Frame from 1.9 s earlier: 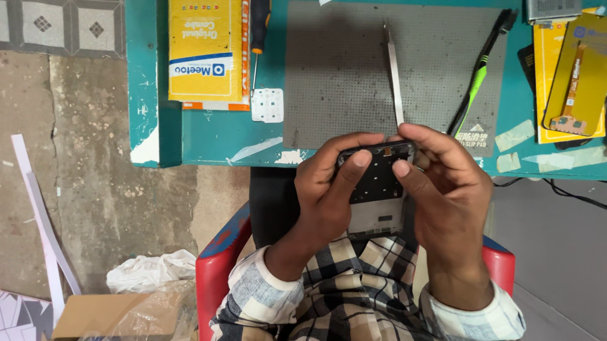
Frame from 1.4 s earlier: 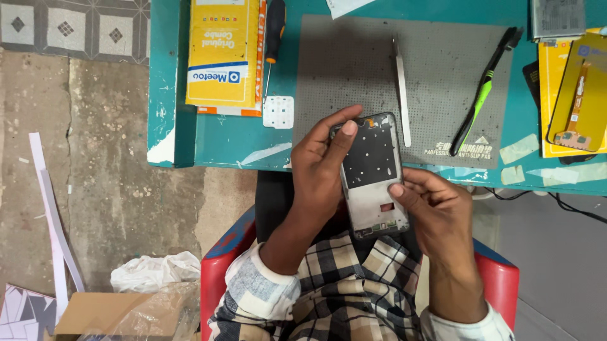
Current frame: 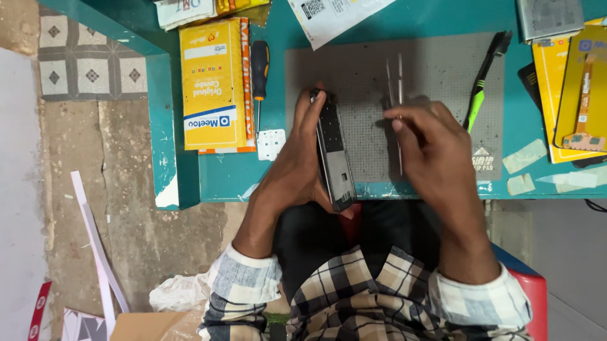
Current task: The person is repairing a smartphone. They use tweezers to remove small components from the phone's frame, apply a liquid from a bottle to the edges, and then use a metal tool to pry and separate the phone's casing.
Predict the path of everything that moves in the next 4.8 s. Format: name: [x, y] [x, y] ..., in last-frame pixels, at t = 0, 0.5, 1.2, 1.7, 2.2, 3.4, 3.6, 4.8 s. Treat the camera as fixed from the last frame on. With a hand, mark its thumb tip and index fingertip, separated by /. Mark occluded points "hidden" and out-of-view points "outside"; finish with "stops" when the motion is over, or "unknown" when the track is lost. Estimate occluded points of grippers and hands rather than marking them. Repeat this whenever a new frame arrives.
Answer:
smartphone frame: [334, 152] [333, 151] [330, 151] [333, 152] [333, 151] [330, 149] [331, 142] [335, 128]
metal tweezers: [399, 112] [433, 144] [406, 66] [384, 69] [382, 71] [417, 157] [435, 174] [392, 211]
left hand: [343, 210]/[319, 96] [344, 219]/[315, 95] [338, 221]/[309, 98] [343, 220]/[319, 97] [346, 218]/[318, 98] [342, 216]/[312, 101] [346, 217]/[308, 89] [344, 202]/[317, 80]
right hand: [398, 127]/[393, 113] [409, 145]/[405, 125] [359, 94]/[370, 79] [345, 95]/[359, 81] [345, 96]/[358, 82] [374, 142]/[375, 132] [389, 161]/[396, 140] [372, 213]/[380, 191]

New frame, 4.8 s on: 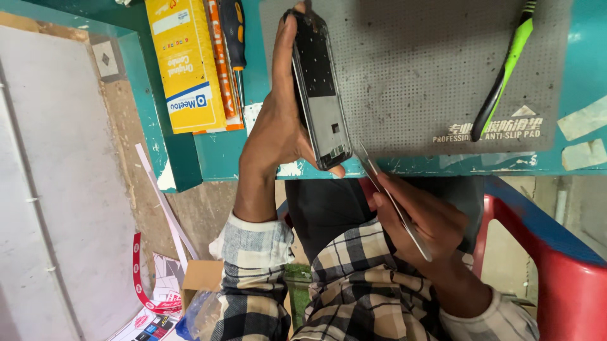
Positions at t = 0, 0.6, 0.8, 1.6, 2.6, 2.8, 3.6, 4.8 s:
smartphone frame: [321, 93] [323, 92] [324, 92] [325, 91] [322, 87] [320, 86] [319, 87] [272, 219]
metal tweezers: [393, 202] [395, 201] [397, 200] [396, 199] [382, 148] [375, 152] [364, 146] [286, 160]
left hand: [345, 181]/[282, 31] [345, 182]/[290, 30] [345, 182]/[291, 31] [347, 181]/[287, 33] [357, 160]/[285, 27] [350, 168]/[283, 23] [346, 174]/[282, 19] [336, 247]/[170, 187]
right hand: [378, 195]/[386, 170] [377, 195]/[384, 167] [376, 194]/[384, 168] [376, 189]/[380, 164] [359, 131]/[361, 104] [353, 135]/[358, 108] [350, 131]/[354, 104] [417, 98]/[384, 56]

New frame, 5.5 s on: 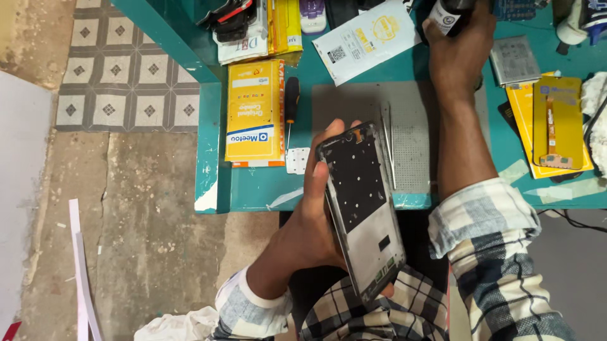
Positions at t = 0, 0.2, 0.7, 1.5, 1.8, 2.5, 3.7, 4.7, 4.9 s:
smartphone frame: [362, 210] [358, 217] [367, 253] [368, 264] [368, 263] [367, 270] [376, 269] [385, 275] [388, 276]
dark brown bottle: [451, 13] outside [482, 145] [516, 157] [510, 159] [501, 158] [512, 143] [529, 121] [529, 119]
left hand: [392, 286]/[319, 164] [388, 297]/[309, 172] [397, 325]/[310, 221] outside/[311, 237] outside/[312, 237] outside/[312, 244] outside/[336, 235] outside/[352, 237] outside/[357, 242]
right hand: [427, 23]/outside [458, 10]/outside [451, 147]/[501, 116] [481, 159]/[509, 151] [481, 157]/[500, 155] [469, 156]/[494, 148] [474, 146]/[506, 134] [497, 138]/[522, 113] [498, 134]/[525, 112]

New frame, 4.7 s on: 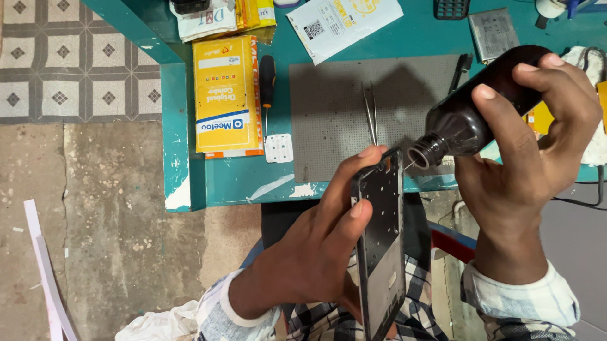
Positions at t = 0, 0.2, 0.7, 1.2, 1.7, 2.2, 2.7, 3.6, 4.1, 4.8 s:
smartphone frame: [381, 248] [384, 248] [388, 249] [388, 244] [356, 171] [342, 155] [341, 157] [338, 155] [337, 156] [334, 160]
metal tweezers: [371, 118] [371, 118] [371, 118] [371, 118] [371, 118] [395, 86] [404, 124] [430, 134] [451, 129] [399, 156]
dark brown bottle: [484, 104] [484, 103] [489, 96] [481, 98] [425, 86] stops
left hand: [394, 324]/[358, 205] [394, 331]/[363, 209] [390, 329]/[369, 208] [390, 326]/[373, 191] [371, 239]/[345, 115] [352, 213]/[325, 109] [344, 211]/[325, 109] [345, 208]/[331, 108] [347, 209]/[328, 108] [345, 184]/[323, 115]
right hand: [455, 125]/[478, 97] [456, 122]/[481, 97] [464, 121]/[488, 89] [458, 109]/[489, 79] [398, 106]/[436, 80] [366, 138]/[377, 118] [384, 165]/[373, 153] [400, 174]/[400, 158] [403, 166]/[406, 149] [361, 180]/[367, 161]

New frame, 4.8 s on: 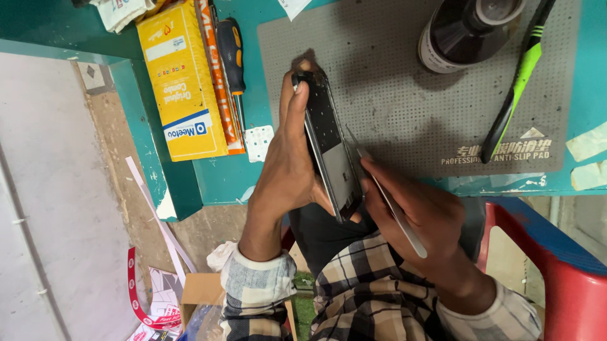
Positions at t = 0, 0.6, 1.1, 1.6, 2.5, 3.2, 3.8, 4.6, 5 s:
smartphone frame: [331, 147] [328, 146] [313, 171] [308, 179] [319, 174] [319, 176] [316, 176] [319, 171] [320, 172]
metal tweezers: [387, 197] [391, 194] [393, 192] [366, 109] [363, 111] [376, 125] [368, 118] [371, 128] [380, 133]
left hand: [358, 169]/[299, 85] [357, 184]/[293, 88] [334, 231]/[282, 120] [334, 236]/[279, 126] [326, 187]/[293, 120] [327, 192]/[291, 125] [336, 221]/[287, 126] [327, 202]/[291, 123] [319, 183]/[294, 121]
right hand: [365, 182]/[371, 158] [366, 177]/[370, 151] [367, 165]/[385, 152] [328, 121]/[343, 109] [328, 122]/[339, 108] [331, 129]/[344, 119] [328, 127]/[339, 115] [330, 134]/[340, 124] [333, 140]/[344, 126]

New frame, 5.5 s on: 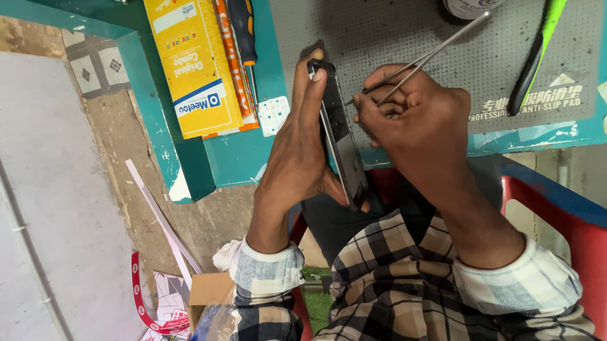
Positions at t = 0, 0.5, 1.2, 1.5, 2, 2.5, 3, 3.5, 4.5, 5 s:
metal tweezers: [419, 61] [421, 66] [426, 75] [426, 78] [427, 80] [420, 94] [427, 97] [428, 94] [425, 76] [410, 53]
right hand: [357, 96]/[369, 83] [357, 106]/[369, 90] [361, 110]/[371, 95] [362, 112]/[372, 95] [363, 113]/[373, 98] [363, 115]/[375, 99] [365, 124]/[377, 105] [368, 125]/[376, 108] [365, 111]/[374, 97] [355, 94]/[364, 78]

